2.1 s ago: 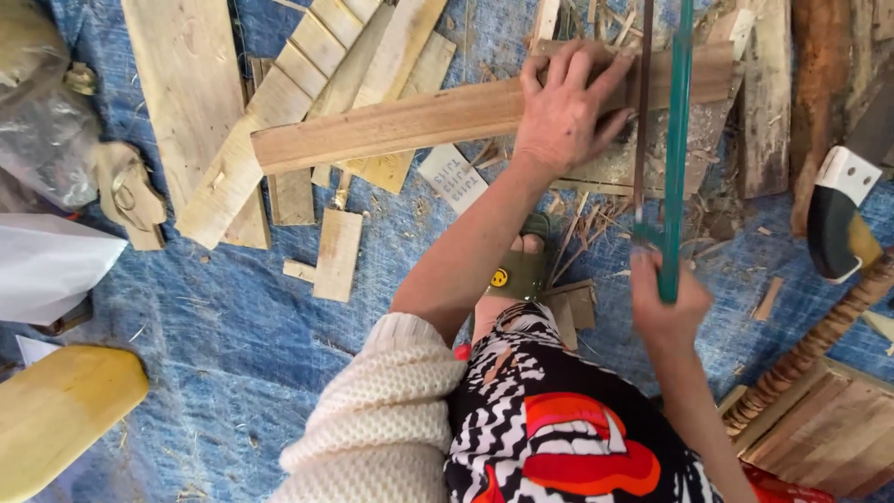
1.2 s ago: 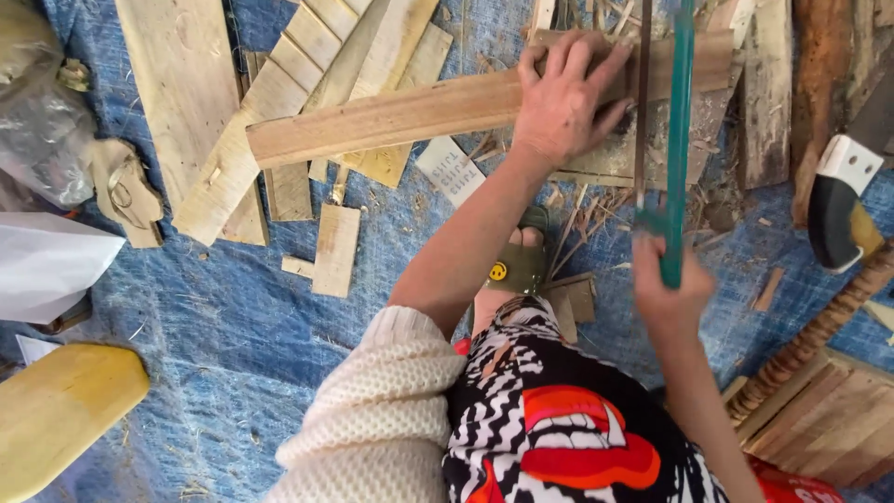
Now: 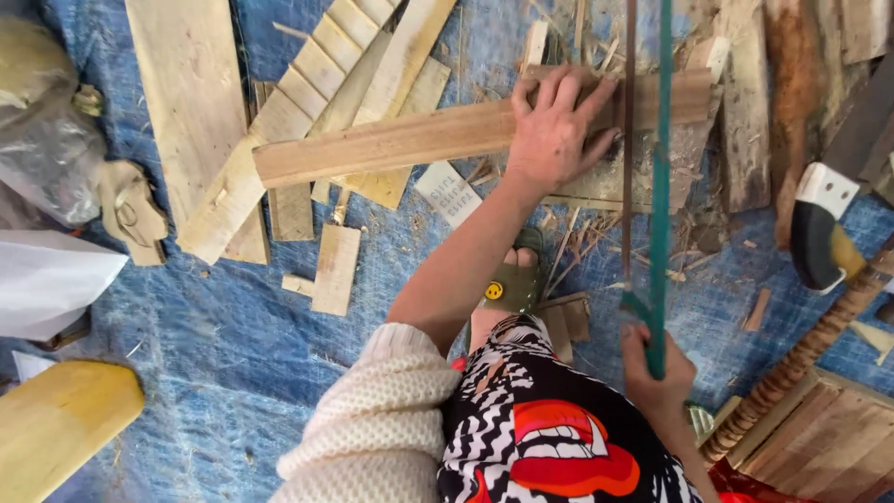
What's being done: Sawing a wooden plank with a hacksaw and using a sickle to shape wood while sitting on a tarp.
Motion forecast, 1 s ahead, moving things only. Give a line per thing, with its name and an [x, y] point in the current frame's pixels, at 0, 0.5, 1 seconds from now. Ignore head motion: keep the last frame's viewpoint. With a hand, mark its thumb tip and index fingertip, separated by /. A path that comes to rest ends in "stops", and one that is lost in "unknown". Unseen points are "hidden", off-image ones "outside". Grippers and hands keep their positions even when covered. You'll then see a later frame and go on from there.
green-framed hacksaw: [661, 182] [661, 111] [717, 204]
long brown wooden plank: [483, 129] [478, 125] [465, 112]
right hand: [630, 326]/[633, 328] [627, 252]/[631, 255] [689, 386]/[679, 389]

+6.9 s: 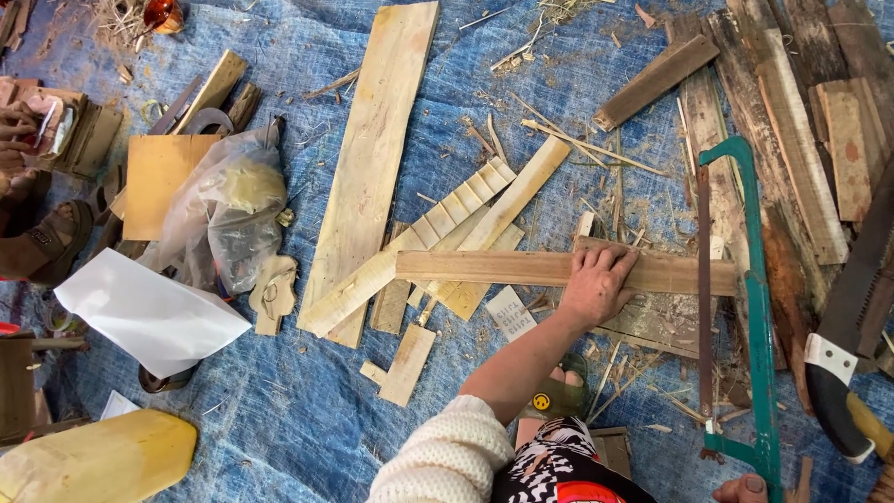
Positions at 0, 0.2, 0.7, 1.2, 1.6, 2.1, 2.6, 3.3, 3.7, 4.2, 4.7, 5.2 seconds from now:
green-framed hacksaw: hidden hidden hidden [756, 336] [715, 308] [686, 290] [682, 295] [685, 298] [684, 302] [685, 304] stops

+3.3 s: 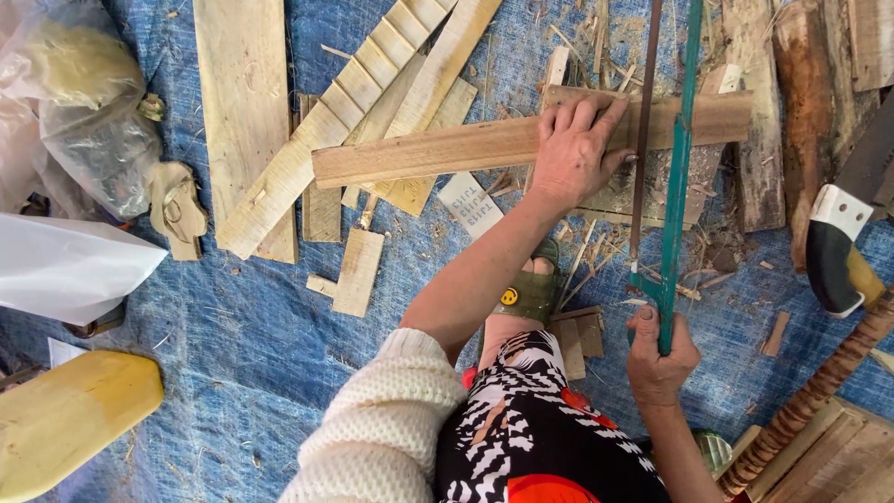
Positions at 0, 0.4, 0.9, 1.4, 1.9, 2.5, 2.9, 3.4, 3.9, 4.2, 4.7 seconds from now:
right hand: [647, 311]/[639, 321] [647, 310]/[641, 317] [649, 312]/[641, 324] [652, 311]/[648, 324] [651, 312]/[645, 321] [652, 313]/[648, 321] [651, 313]/[648, 324] [654, 289]/[652, 302] [647, 286]/[647, 288] [649, 292]/[648, 303] [651, 276]/[648, 285]

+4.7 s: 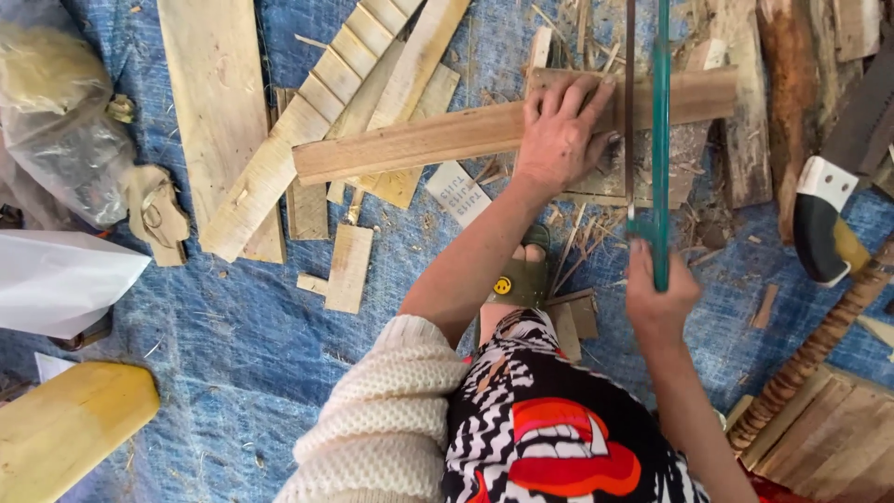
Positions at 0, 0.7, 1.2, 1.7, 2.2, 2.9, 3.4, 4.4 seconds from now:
green-framed hacksaw: [661, 119] [662, 161] [663, 159] [663, 162] [660, 173] [664, 101] [658, 96] [663, 124]
right hand: [639, 251]/[637, 259] [638, 314]/[636, 324] [637, 310]/[639, 317] [637, 319]/[639, 320] [636, 330]/[639, 331] [634, 253]/[634, 257] [632, 246]/[633, 251] [634, 272]/[634, 271]

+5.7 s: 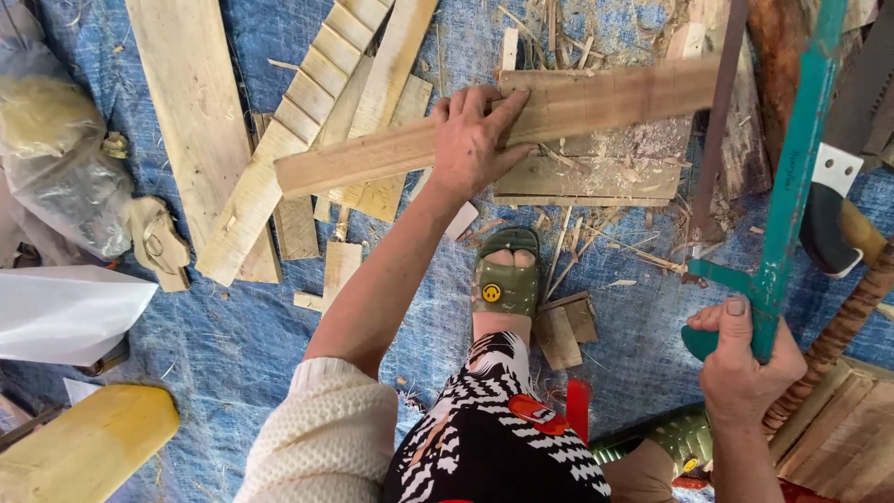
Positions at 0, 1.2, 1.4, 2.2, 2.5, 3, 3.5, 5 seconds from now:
green-framed hacksaw: [803, 126] [675, 128] [673, 129] [659, 134] [657, 132] [658, 129] [659, 129] [656, 158]
long brown wooden plank: [496, 122] [531, 104] [529, 109] [526, 110] [525, 109] stops
left hand: [532, 146]/[523, 87] [600, 114]/[595, 62] [602, 121]/[591, 66] [602, 120]/[589, 66] [601, 120]/[588, 65] [601, 121]/[589, 67] [603, 122]/[596, 64] [605, 116]/[594, 61]
right hand: [737, 302]/[717, 316] [651, 293]/[649, 302] [648, 292]/[645, 303] [636, 291]/[634, 303] [632, 292]/[629, 301] [632, 287]/[630, 296] [630, 279]/[627, 287] [628, 318]/[629, 327]

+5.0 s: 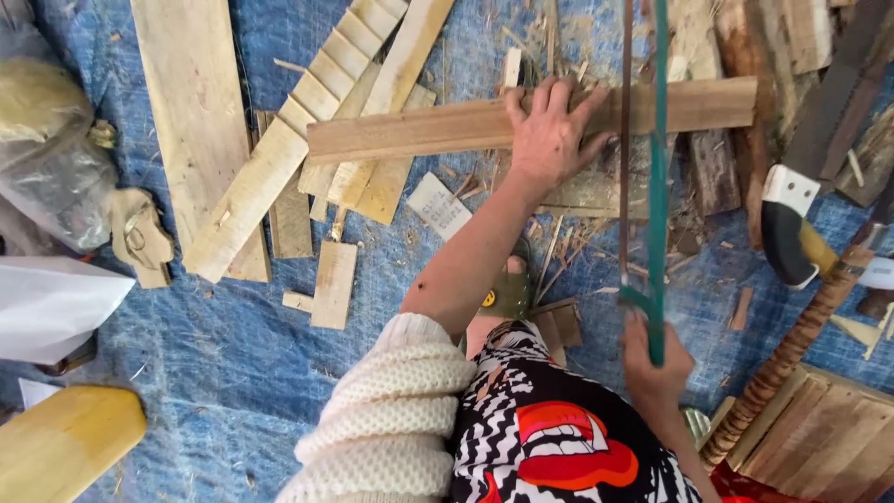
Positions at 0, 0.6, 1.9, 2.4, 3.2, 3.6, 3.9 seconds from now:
green-framed hacksaw: [658, 170] [660, 192] [659, 97] [662, 148] [656, 123] [656, 105] [656, 176]
right hand: [632, 316]/[632, 326] [637, 337]/[638, 342] [637, 231]/[634, 238] [639, 280]/[635, 289] [633, 261]/[631, 263] [637, 228]/[630, 228] [639, 330]/[639, 331]

